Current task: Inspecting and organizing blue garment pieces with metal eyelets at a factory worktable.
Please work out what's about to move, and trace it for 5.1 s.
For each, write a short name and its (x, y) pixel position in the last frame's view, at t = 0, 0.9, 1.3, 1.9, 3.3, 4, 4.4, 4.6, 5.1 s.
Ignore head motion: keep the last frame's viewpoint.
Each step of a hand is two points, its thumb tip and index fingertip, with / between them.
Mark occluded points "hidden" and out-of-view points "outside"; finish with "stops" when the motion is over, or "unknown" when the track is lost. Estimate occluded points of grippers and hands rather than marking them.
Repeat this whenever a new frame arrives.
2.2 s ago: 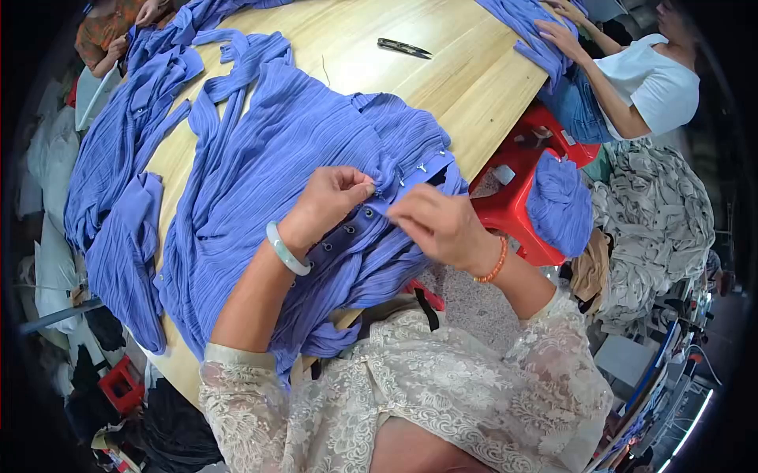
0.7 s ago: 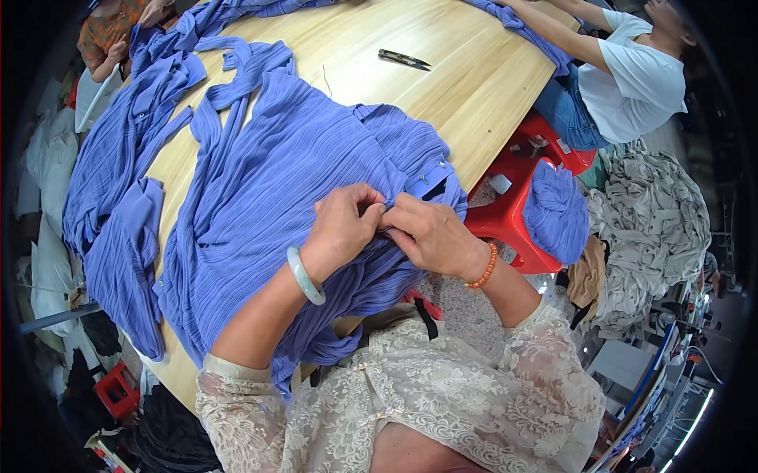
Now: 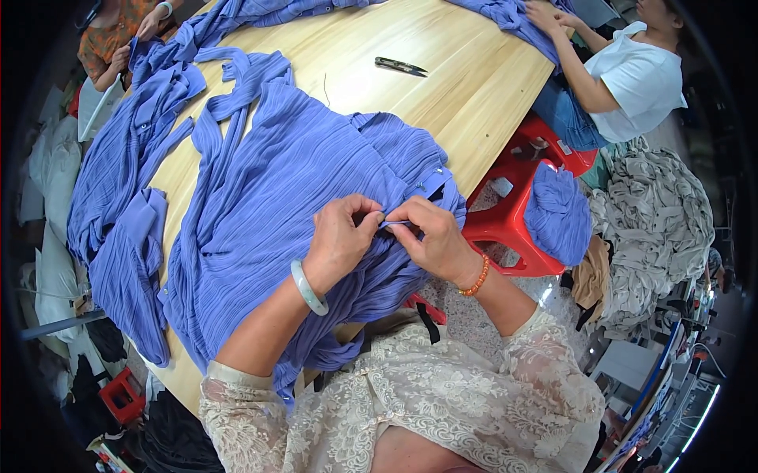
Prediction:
blue ribbed garment with metal eyelets: (302, 192) (280, 202) (279, 203) (287, 194) (277, 193) (281, 196) (299, 187) (297, 188) (303, 187)
left hand: (376, 214)/(374, 214) (377, 206)/(377, 208) (375, 206)/(375, 205) (379, 207)/(377, 203) (388, 209)/(384, 210) (386, 205)/(386, 206) (385, 204)/(385, 202) (383, 207)/(384, 203) (387, 199)/(385, 199)
right hand: (396, 228)/(397, 220) (394, 215)/(399, 214) (394, 213)/(395, 205) (398, 215)/(400, 203) (396, 211)/(401, 200) (409, 213)/(401, 197) (412, 208)/(412, 201) (413, 214)/(411, 208) (408, 212)/(411, 204)

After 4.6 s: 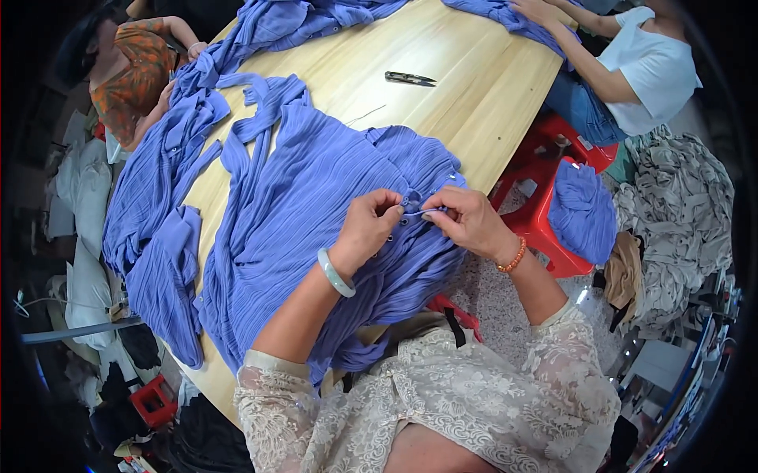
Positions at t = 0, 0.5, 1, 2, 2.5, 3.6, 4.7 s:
blue ribbed garment with metal eyelets: (320, 195) (325, 194) (309, 199) (315, 195) (309, 249) (283, 299) (272, 315)
left hand: (403, 209)/(403, 205) (406, 201)/(405, 202) (409, 205)/(408, 203) (373, 219)/(370, 200) (271, 360)/(248, 341) (291, 384)/(280, 377) (207, 374)/(209, 368)
right hand: (431, 214)/(428, 209) (425, 212)/(428, 205) (423, 212)/(429, 207) (434, 189)/(444, 185) (411, 168)/(423, 165) (361, 329)/(358, 322) (329, 354)/(312, 346)

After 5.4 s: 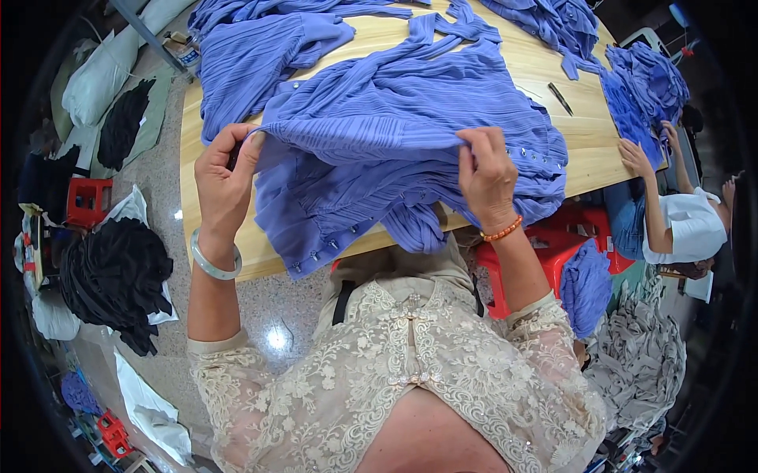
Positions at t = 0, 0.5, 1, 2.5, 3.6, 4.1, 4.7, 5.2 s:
blue ribbed garment with metal eyelets: (409, 118) (416, 125) (424, 128) (457, 112) (416, 115) (418, 116) (418, 120) (414, 125)
left hand: (259, 134)/(263, 133) (253, 173)/(258, 171) (260, 193)/(261, 187) (237, 171)/(242, 169) (274, 196)/(275, 195) (269, 187)/(271, 185) (272, 193)/(274, 189) (289, 228)/(291, 220)
right hand: (462, 148)/(460, 137) (476, 167)/(473, 156) (471, 171)/(473, 163) (419, 139)/(421, 128) (437, 157)/(435, 140) (447, 146)/(449, 132) (454, 162)/(459, 142) (506, 167)/(512, 141)

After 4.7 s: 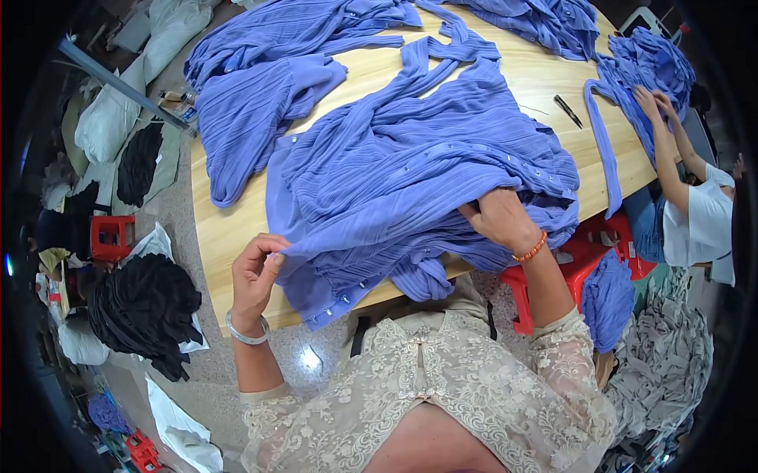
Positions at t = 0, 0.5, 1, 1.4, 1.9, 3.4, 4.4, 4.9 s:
blue ribbed garment with metal eyelets: (420, 163) (416, 170) (436, 177) (436, 175) (439, 175) (464, 183) (447, 167) (448, 169)
left hand: (282, 256)/(283, 252) (303, 286)/(304, 279) (277, 279)/(277, 273) (272, 205)/(277, 204) (441, 282)/(468, 244) (405, 305)/(414, 294) (356, 137)/(344, 126) (397, 94)/(387, 77)
right hand: (460, 204)/(464, 182) (513, 204)/(518, 179) (539, 219)/(529, 206) (551, 150)/(548, 141) (530, 238)/(523, 221) (621, 296)/(625, 283) (489, 55)/(486, 40) (502, 9)/(501, 8)

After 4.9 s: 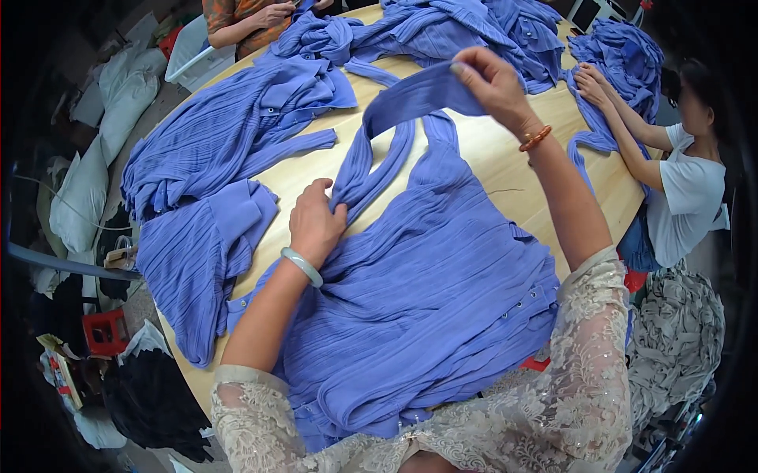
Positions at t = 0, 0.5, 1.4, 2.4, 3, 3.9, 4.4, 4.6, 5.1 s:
blue ribbed garment with metal eyelets: (415, 290) (414, 320) (427, 279) (375, 318) (357, 328) (382, 324) (366, 329) (362, 334) (374, 335)
left hand: (343, 207)/(327, 185) (368, 240)/(364, 201) (297, 341)/(302, 329) (300, 416)/(272, 400) (295, 420)/(286, 408) (266, 375)/(274, 376) (216, 370)/(218, 358) (207, 371)/(209, 362) (357, 428)/(341, 416)
right hand: (454, 68)/(453, 65) outside (516, 218)/(513, 209) (524, 275)/(525, 256) (334, 437)/(294, 418) (352, 424)/(309, 421) (346, 425)/(327, 420) (348, 421)/(330, 415) (352, 395)/(325, 379)

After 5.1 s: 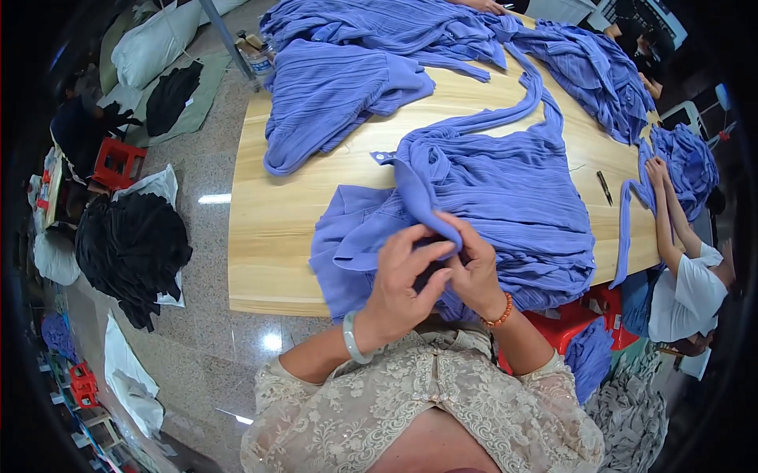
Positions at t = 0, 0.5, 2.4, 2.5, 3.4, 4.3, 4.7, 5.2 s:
blue ribbed garment with metal eyelets: (486, 201) (486, 205) (499, 224) (500, 223) (501, 221) (518, 177) (535, 152) (592, 114)
left hand: (443, 273)/(445, 245) (367, 260)/(372, 248) (307, 204)/(327, 184) (307, 203)/(327, 180) (346, 136)/(363, 117) (419, 36)/(432, 35) (434, 6)/outside unknown
right hand: (444, 245)/(438, 212) (474, 227)/(464, 205) (520, 283)/(523, 266) (521, 284)/(525, 264) (540, 309)/(548, 295) (614, 188)/(612, 170) (633, 160)/(633, 146) unknown

